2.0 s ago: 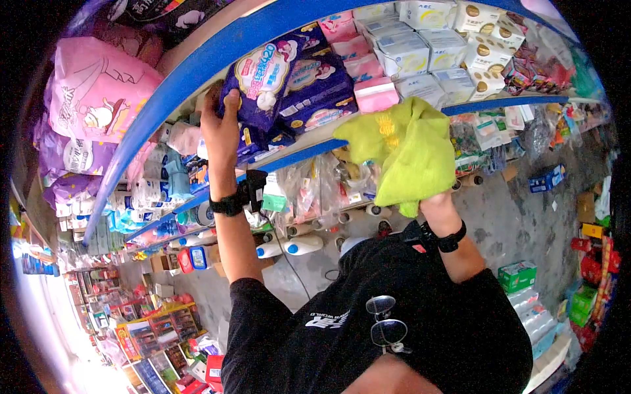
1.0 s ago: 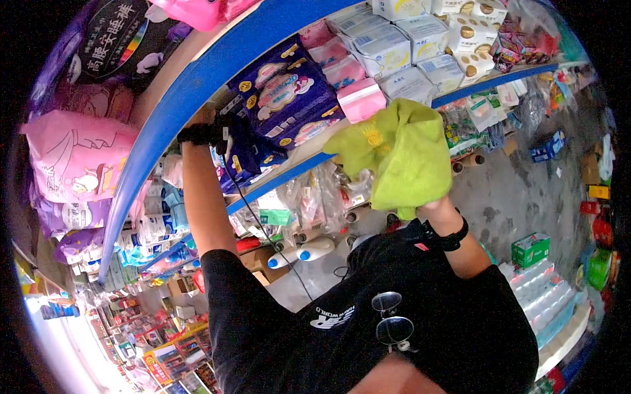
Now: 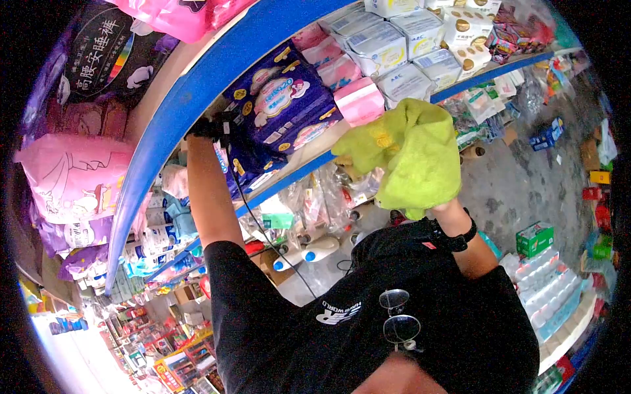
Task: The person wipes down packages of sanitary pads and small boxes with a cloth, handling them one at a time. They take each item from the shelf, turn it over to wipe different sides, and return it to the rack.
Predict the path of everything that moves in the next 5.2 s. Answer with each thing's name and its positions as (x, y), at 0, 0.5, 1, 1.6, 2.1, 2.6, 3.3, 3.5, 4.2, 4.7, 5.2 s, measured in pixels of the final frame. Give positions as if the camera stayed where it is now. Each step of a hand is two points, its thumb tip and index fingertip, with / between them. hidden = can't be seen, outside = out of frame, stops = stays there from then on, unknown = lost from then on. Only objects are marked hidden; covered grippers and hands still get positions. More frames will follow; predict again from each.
green cleaning cloth: (406, 156) (391, 171) (371, 179) (361, 181) (363, 213) (375, 198) (339, 230) (350, 210) (325, 254) (346, 221) (342, 247)
purple sanitary pad pack: hidden hidden (239, 122) (276, 245) (277, 285) (290, 222) (307, 265) (334, 261) (289, 253) (302, 248) (259, 227)
left hand: (204, 79)/(194, 75) (189, 100)/(178, 96) (190, 154)/(176, 142) (242, 253)/(236, 251) (222, 311)/(218, 300) (226, 243)/(232, 223) (257, 225)/(284, 189) (272, 221)/(305, 188) (249, 233)/(264, 211) (266, 226)/(279, 200) (204, 245)/(202, 229)
right hand: (425, 173)/(414, 137) (406, 189)/(393, 152) (383, 183)/(375, 159) (324, 228)/(311, 209) (336, 219)/(329, 199) (350, 214)/(346, 190) (342, 250)/(322, 216) (346, 234)/(331, 197) (349, 278)/(325, 255) (324, 248)/(307, 219) (310, 253)/(296, 222)

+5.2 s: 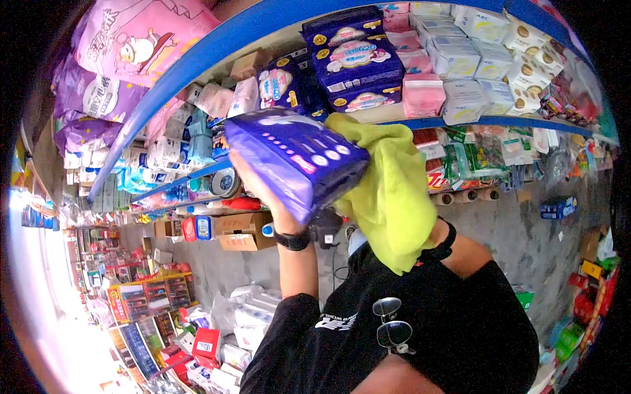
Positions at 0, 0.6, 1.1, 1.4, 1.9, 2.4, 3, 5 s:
green cleaning cloth: (390, 192) (410, 149) (441, 142) (453, 147) (470, 153) (463, 141) (480, 205) (456, 206)
purple sanitary pad pack: (296, 160) (315, 112) (268, 45) hidden hidden hidden hidden hidden
small pink pad pack: (423, 96) (423, 96) (423, 96) (423, 96) (423, 96) (423, 96) (423, 96) (403, 186)
left hand: (234, 153)/(234, 141) (276, 121)/(257, 113) (244, 32)/(247, 24) (275, 33)/(275, 20) (295, 16)/(292, 3) (314, 48)/(315, 34) (398, 120)/(398, 98) (351, 140)/(344, 137)
right hand: (356, 188)/(354, 153) (422, 136)/(418, 122) (457, 141)/(451, 124) (466, 145)/(464, 126) (481, 155)/(479, 133) (486, 151)/(471, 129) (499, 224)/(497, 204) (420, 195)/(419, 165)

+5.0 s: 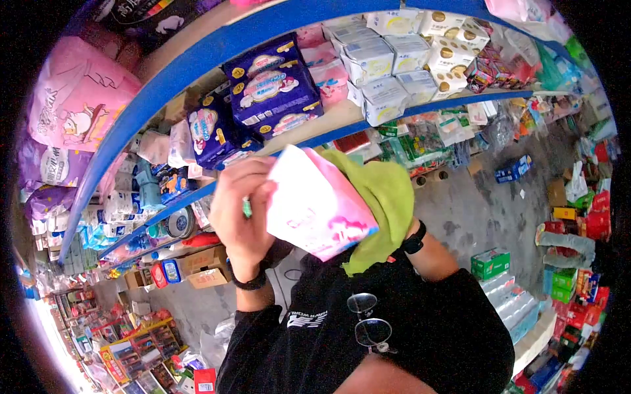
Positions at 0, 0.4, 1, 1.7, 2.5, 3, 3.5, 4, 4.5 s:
green cleaning cloth: (385, 202) (365, 221) (392, 209) (475, 156) (495, 125) (498, 129) (501, 134) (504, 139) (495, 141)
small pink pad pack: (315, 202) (325, 187) (325, 161) (351, 99) stops
white ABC pad pack: (384, 99) (384, 99) (384, 99) (384, 99) (402, 108) (470, 119) (472, 131) (477, 139) (468, 134)
left hand: (257, 173)/(251, 172) (303, 209)/(295, 203) (287, 170)/(279, 164) (339, 84)/(343, 76) (421, 119)/(400, 97) (478, 120)/(459, 108) (491, 146)/(452, 96) (490, 159)/(511, 111) (481, 157)/(486, 96)
right hand: (346, 201)/(341, 172) (354, 207)/(351, 177) (409, 206)/(397, 176) (496, 166)/(490, 150) (503, 133)/(498, 114) unknown

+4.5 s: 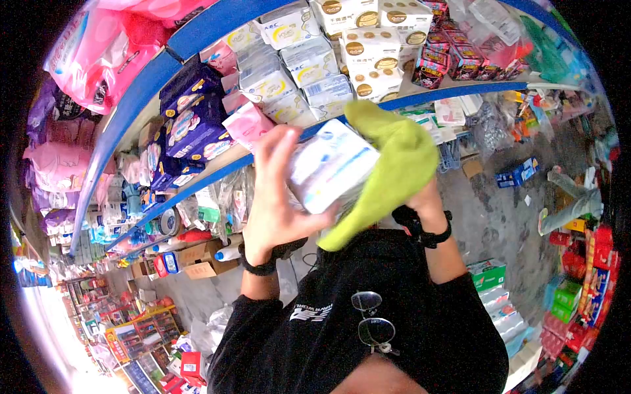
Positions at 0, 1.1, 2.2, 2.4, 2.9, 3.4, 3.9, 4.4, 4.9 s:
green cleaning cloth: (392, 167) (415, 158) (435, 171) (445, 186) (457, 186) (371, 198) (426, 159) (467, 163) (493, 178)
white ABC pad pack: (330, 165) (291, 116) stops
white and gold pack: (371, 50) (371, 50) (371, 50) (376, 49) (407, 107) (337, 156) (375, 168) (425, 161) (441, 156)
left hand: (329, 199)/(287, 127) (300, 125)/(282, 98) (361, 71)/(355, 39) (367, 61)/(360, 41) (405, 125)/(362, 70) (298, 177)/(294, 153) (378, 175)/(361, 138) (457, 205)/(434, 114) (450, 179)/(436, 121)
right hand: (379, 177)/(387, 137) (385, 185)/(406, 139) (408, 193)/(425, 156) (416, 199)/(434, 164) (393, 191)/(428, 150) (295, 198)/(298, 152) (383, 175)/(402, 128) (446, 161)/(462, 127) (476, 172)/(493, 148)

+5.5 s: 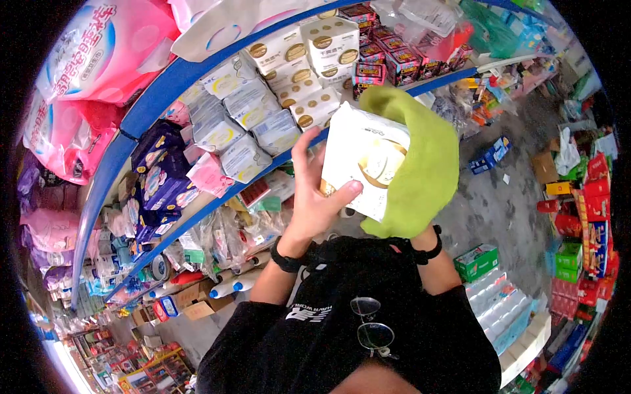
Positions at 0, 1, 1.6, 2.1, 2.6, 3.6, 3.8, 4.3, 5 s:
green cleaning cloth: hidden hidden hidden hidden (375, 150) (369, 148) (388, 151) (352, 169) (379, 120)
white and gold pack: (365, 161) (317, 84) (305, 79) stops
white ABC pad pack: (251, 103) (251, 103) (251, 103) (259, 100) (318, 158) (312, 138) (333, 142) (296, 163) (272, 156)
left hand: (364, 183)/(327, 132) (303, 95)/(289, 73) (259, 103)/(242, 86) (256, 112)/(240, 95) (340, 176)/(298, 122) (314, 144)/(296, 136) (319, 153)/(299, 141) (265, 168)/(261, 126) (266, 150)/(234, 133)

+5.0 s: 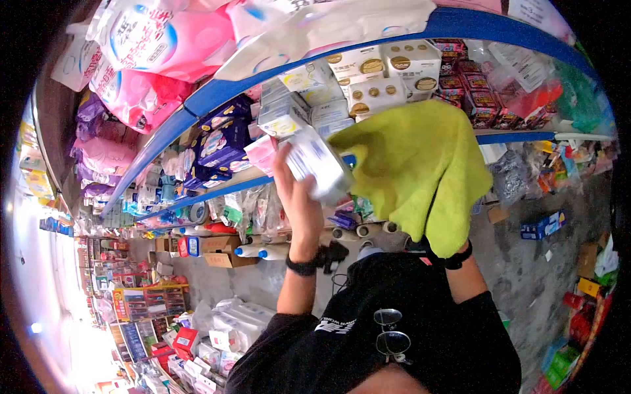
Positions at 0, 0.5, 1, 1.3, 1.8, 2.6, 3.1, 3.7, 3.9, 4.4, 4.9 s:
green cleaning cloth: (422, 167) hidden hidden hidden hidden (302, 218) (318, 204) (287, 198) (284, 200) (286, 236) (275, 205)
white ABC pad pack: (315, 164) (322, 110) stops
white ABC pad pack: (283, 115) (283, 115) (283, 115) (275, 110) (250, 125) (264, 196) (275, 220) (259, 192) (257, 192) (264, 184) (248, 204)
left hand: (305, 163)/(283, 136) (321, 107)/(297, 104) (297, 122)/(279, 103) (276, 129)/(259, 108) (260, 140)/(223, 129) (230, 209)/(252, 186) (253, 240)/(232, 184) (262, 222)/(233, 183) (266, 224)/(232, 184) (275, 220)/(228, 188) (267, 236)/(209, 234)

